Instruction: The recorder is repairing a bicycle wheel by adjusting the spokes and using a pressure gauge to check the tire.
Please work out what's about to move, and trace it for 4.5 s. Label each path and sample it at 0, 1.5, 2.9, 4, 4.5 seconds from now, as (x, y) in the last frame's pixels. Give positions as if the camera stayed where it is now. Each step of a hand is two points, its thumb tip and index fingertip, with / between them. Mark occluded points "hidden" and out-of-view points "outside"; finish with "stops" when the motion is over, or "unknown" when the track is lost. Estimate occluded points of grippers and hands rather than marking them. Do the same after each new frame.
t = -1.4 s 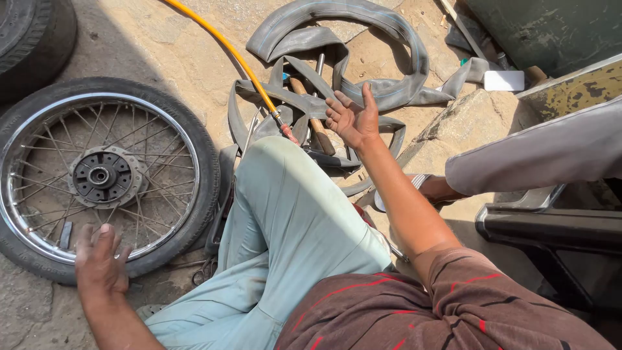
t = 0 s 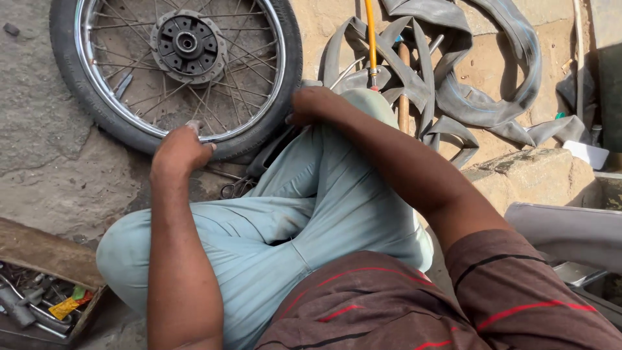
spoked wheel with black tire: (185, 44) (85, 24) (211, 42) (190, 28) (190, 28)
left hand: (212, 144)/(197, 121) outside/(5, 67) (223, 112)/(219, 108) (117, 90)/(113, 76) (86, 210)/(57, 220)

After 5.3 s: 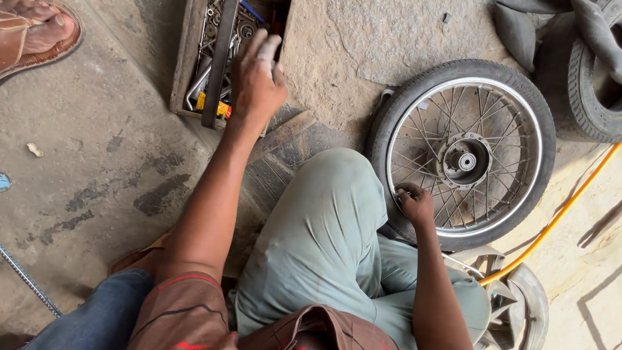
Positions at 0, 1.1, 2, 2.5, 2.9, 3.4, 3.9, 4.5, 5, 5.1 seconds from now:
left hand: (268, 55)/(264, 38) (289, 88)/(293, 74) (278, 66)/(276, 68) (272, 70)/(270, 71) (257, 89)/(254, 75) (370, 90)/(370, 87) (381, 178)/(384, 177) (384, 186)/(385, 183) (384, 188)/(391, 184) (384, 187)/(392, 183)
right hand: (401, 191)/(399, 187) (402, 195)/(397, 191) (394, 191)/(395, 191) (395, 196)/(393, 190) (390, 194)/(387, 186) (389, 186)/(388, 180) (412, 192)/(409, 181) (416, 185)/(416, 180) (408, 189)/(405, 184) (405, 190)/(403, 184)

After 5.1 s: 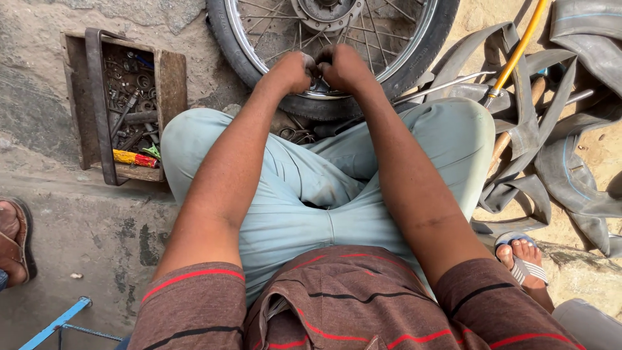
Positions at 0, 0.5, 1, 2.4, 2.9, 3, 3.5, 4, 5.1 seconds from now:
wooden toolbox with metal handle: (126, 107) (126, 107) (126, 107) (126, 107) (133, 109) (141, 107) (143, 100) stops
left hand: (307, 84)/(315, 72) (309, 84)/(309, 76) (312, 84)/(316, 79) (314, 70)/(317, 62) (202, 92)/(193, 85) (210, 93)/(205, 88) (191, 72)/(175, 55) (203, 88)/(198, 83) (188, 76)/(183, 65)
right hand: (322, 67)/(317, 63) (322, 69)/(318, 63) (324, 77)/(316, 67) (326, 90)/(330, 83) (324, 87)/(329, 87) (324, 87)/(330, 87) (322, 85)/(329, 86) (327, 88)/(335, 87) (314, 87)/(323, 83)

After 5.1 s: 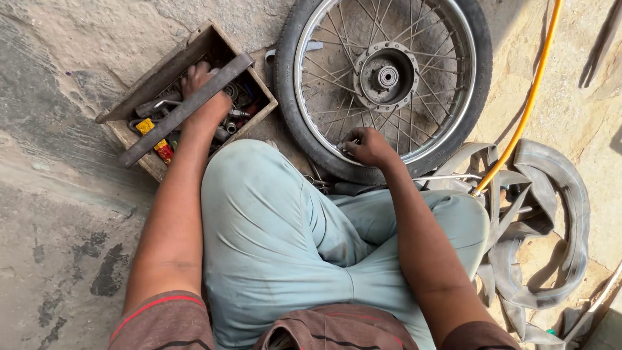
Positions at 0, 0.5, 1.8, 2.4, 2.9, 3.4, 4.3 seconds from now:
small metal socket wrench: hidden hidden hidden hidden hidden (235, 112) (330, 117)
left hand: (219, 89)/(218, 76) (245, 100)/(227, 70) (225, 86)/(221, 82) (226, 79)/(226, 81) (225, 83)/(219, 83) (229, 104)/(228, 104) (325, 112)/(322, 104)
right hand: (344, 146)/(349, 144) (342, 146)/(346, 145) (347, 150)/(350, 149) (344, 154)/(349, 150) (344, 155)/(343, 150) (335, 138)/(341, 139) (330, 129)/(329, 123)

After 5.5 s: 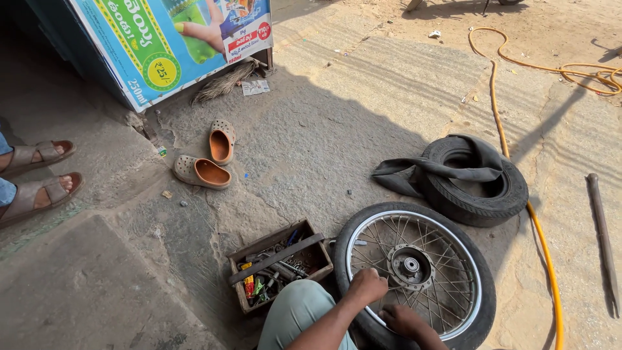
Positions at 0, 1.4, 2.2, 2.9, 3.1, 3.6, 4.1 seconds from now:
left hand: (382, 279)/(375, 281) (388, 321)/(385, 315) (379, 321)/(379, 321) (390, 318)/(391, 314) (394, 317)/(396, 314) (409, 309)/(411, 309) (417, 317)/(412, 311)
right hand: (381, 317)/(382, 315) (390, 334)/(392, 332) (379, 338)/(382, 339) (393, 336)/(396, 333) (399, 337)/(399, 331) (414, 337)/(410, 327) (430, 316)/(428, 309)

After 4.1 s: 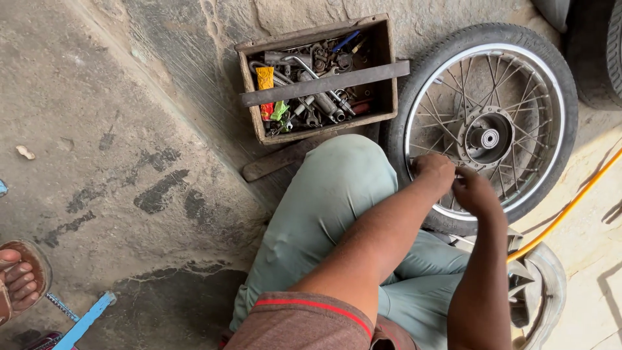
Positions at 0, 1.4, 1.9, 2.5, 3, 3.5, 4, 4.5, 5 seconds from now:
wooden toolbox with metal handle: (318, 80) (318, 80) (318, 80) (318, 80) (313, 93) (319, 90) (312, 89) stops
yellow and red glue tube: (265, 89) (265, 89) (265, 89) (265, 89) (267, 106) (269, 121) (325, 84) (300, 54) (300, 54)
L-shaped chrome socket wrench: (319, 82) (319, 82) (319, 82) (319, 82) (319, 82) (320, 67) (347, 79) (376, 92) hidden
left hand: (439, 180)/(435, 170) (385, 218)/(384, 214) (377, 223)/(377, 219) (429, 200)/(428, 198) (288, 76)/(292, 81) (252, 48)/(258, 48) (263, 42)/(273, 51) (260, 43)/(269, 53) (265, 45)/(274, 54)
right hand: (451, 184)/(450, 173) (360, 109)/(361, 106) (350, 104)/(352, 101) (304, 130)/(293, 94) (321, 122)/(311, 95) (293, 130)/(272, 119) (353, 103)/(339, 85) (309, 102)/(288, 109) (328, 111)/(323, 83)

